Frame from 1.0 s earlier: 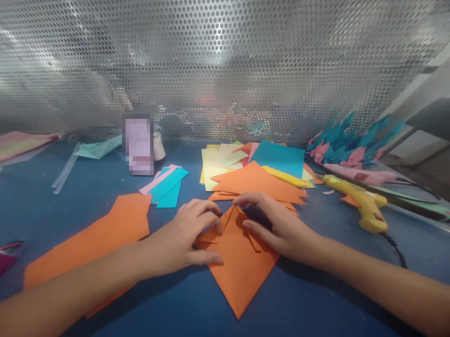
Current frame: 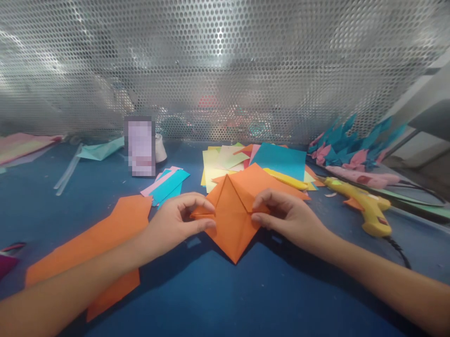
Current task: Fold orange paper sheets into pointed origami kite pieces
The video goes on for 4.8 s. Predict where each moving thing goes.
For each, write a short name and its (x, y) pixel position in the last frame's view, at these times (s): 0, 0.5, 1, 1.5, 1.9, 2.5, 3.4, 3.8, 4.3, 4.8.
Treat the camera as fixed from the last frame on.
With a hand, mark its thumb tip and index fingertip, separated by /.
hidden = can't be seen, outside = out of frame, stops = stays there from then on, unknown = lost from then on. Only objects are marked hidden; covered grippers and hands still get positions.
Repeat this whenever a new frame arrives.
orange origami paper: (231, 217) (244, 247) (232, 248) (232, 250) (229, 248) (228, 247) (224, 225) stops
left hand: (214, 219)/(212, 213) (199, 230)/(205, 245) (216, 264)/(214, 258) (222, 261)/(220, 231) (221, 270)/(212, 237) (195, 238)/(194, 249) (202, 231)/(203, 234) (197, 225)/(199, 234) (204, 230)/(204, 239) (195, 231)/(203, 239)
right hand: (251, 215)/(255, 211) (271, 217)/(266, 226) (267, 243)/(255, 251) (254, 237)/(242, 237) (249, 238)/(244, 241) (247, 248)/(248, 247) (247, 227)/(241, 228) (246, 222)/(237, 212) (247, 221)/(233, 219) (248, 223)/(234, 220)

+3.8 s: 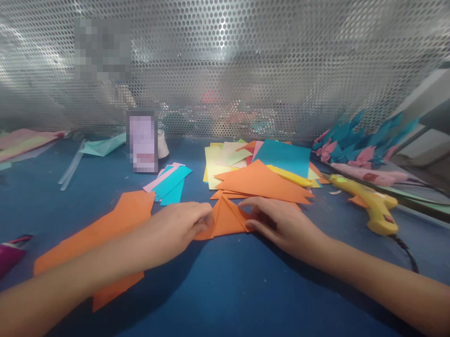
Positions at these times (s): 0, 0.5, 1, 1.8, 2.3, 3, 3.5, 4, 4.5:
left hand: (200, 221)/(201, 230) (207, 226)/(207, 234) (197, 227)/(206, 234) (199, 228)/(201, 236) (192, 226)/(195, 236) (192, 233)/(224, 237) (195, 238)/(238, 240) (201, 239)/(237, 240) (218, 227)/(216, 228)
right hand: (249, 219)/(240, 208) (250, 217)/(236, 216) (251, 219)/(237, 216) (251, 218)/(236, 215) (250, 219)/(237, 216) (253, 221)/(236, 219) (262, 221)/(238, 221) (264, 239)/(243, 235) (253, 218)/(245, 223)

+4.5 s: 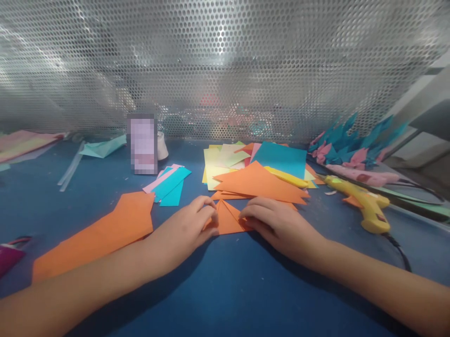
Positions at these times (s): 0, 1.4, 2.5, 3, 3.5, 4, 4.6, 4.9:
left hand: (216, 226)/(214, 227) (218, 227)/(225, 223) (215, 219)/(212, 232) (212, 225)/(217, 231) (212, 225)/(213, 232) (215, 218)/(206, 229) (210, 221)/(203, 231) (209, 222)/(202, 230)
right hand: (250, 217)/(242, 223) (239, 213)/(233, 217) (242, 222)/(239, 229) (242, 225)/(231, 227) (241, 230)/(235, 230) (244, 233)/(227, 228) (246, 234)/(226, 227) (245, 233)/(230, 226)

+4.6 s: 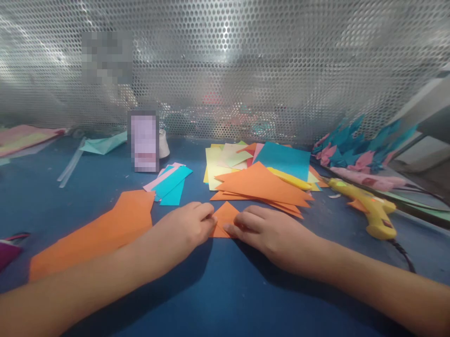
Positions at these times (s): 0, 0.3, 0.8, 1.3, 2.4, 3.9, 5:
orange origami paper: (259, 182) (259, 182) (259, 182) (259, 182) (259, 182) (263, 172) (260, 173)
stack of folded orange paper triangles: (264, 193) (264, 193) (264, 193) (264, 193) (264, 193) (267, 180) (264, 181)
left hand: (211, 222)/(204, 231) (210, 222)/(202, 231) (213, 221)/(209, 230) (222, 198)/(223, 184) (208, 178)/(214, 179) (212, 175)/(215, 169) (216, 177)/(218, 180)
right hand: (248, 237)/(227, 228) (247, 236)/(231, 227) (246, 236)/(234, 231) (234, 235)/(226, 229) (235, 234)/(226, 230) (230, 226)/(234, 197) (232, 220)/(229, 198)

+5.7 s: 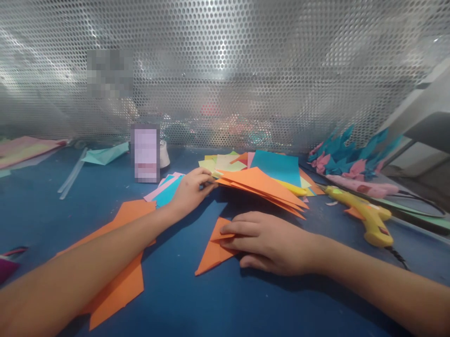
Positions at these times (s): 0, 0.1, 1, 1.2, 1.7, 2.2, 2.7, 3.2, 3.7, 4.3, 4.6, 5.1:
orange origami paper: (217, 245) (215, 240) hidden hidden (248, 212) (248, 212) (248, 212) hidden hidden hidden hidden hidden
orange origami paper: (258, 182) (258, 182) (259, 183) (259, 185) (249, 187) (252, 185) (252, 188) (240, 198) (222, 237) (233, 254) stops
stack of folded orange paper triangles: (262, 189) (261, 189) (263, 189) (262, 192) (248, 198) (250, 192) (251, 198) (263, 191) stops
left hand: (217, 183)/(218, 186) (216, 183)/(218, 186) (215, 185)/(217, 188) (208, 191)/(213, 192) (230, 208)/(224, 188) (218, 193)/(227, 197) (219, 199)/(226, 203) (212, 166)/(224, 175) (222, 201)/(233, 206) (209, 199)/(242, 205) (218, 207)/(243, 209) (218, 204)/(247, 208)
right hand: (237, 261)/(221, 248) (235, 254)/(221, 240) (238, 216)/(231, 198) (241, 219)/(235, 212) (256, 201)/(252, 188) (255, 197)/(253, 186) (270, 195)/(268, 201) (262, 218)/(245, 209) (246, 251)/(235, 229) (238, 246)/(229, 208) (238, 243)/(228, 207) (241, 241)/(228, 213)

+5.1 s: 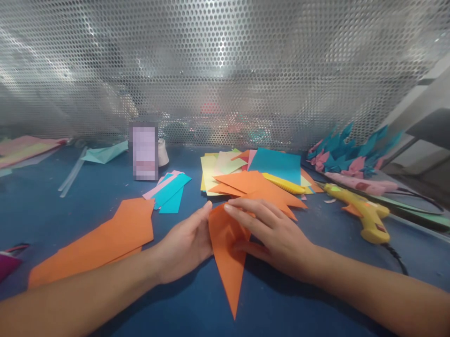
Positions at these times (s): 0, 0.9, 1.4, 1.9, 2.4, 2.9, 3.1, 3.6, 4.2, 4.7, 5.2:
orange origami paper: (229, 248) (244, 254) (239, 254) (235, 262) (225, 251) (228, 225) (231, 227) (239, 239) (242, 241) (246, 239) (246, 237)
left hand: (214, 201)/(243, 205) (222, 223)/(226, 208) (216, 234)/(228, 207) (217, 237)/(228, 210) (229, 232)/(228, 231) (223, 216)/(222, 220) (224, 215)/(224, 216) (229, 218)/(220, 208) (226, 214)/(220, 204) stops
right hand: (237, 238)/(224, 210) (272, 232)/(276, 225) (268, 217)/(265, 219) (257, 262)/(246, 256) (243, 232)/(250, 226) (235, 233)/(220, 226) (239, 226)/(228, 230) (234, 235)/(229, 236) (235, 231)/(229, 231) (235, 222)/(230, 225) (235, 222)/(231, 223)

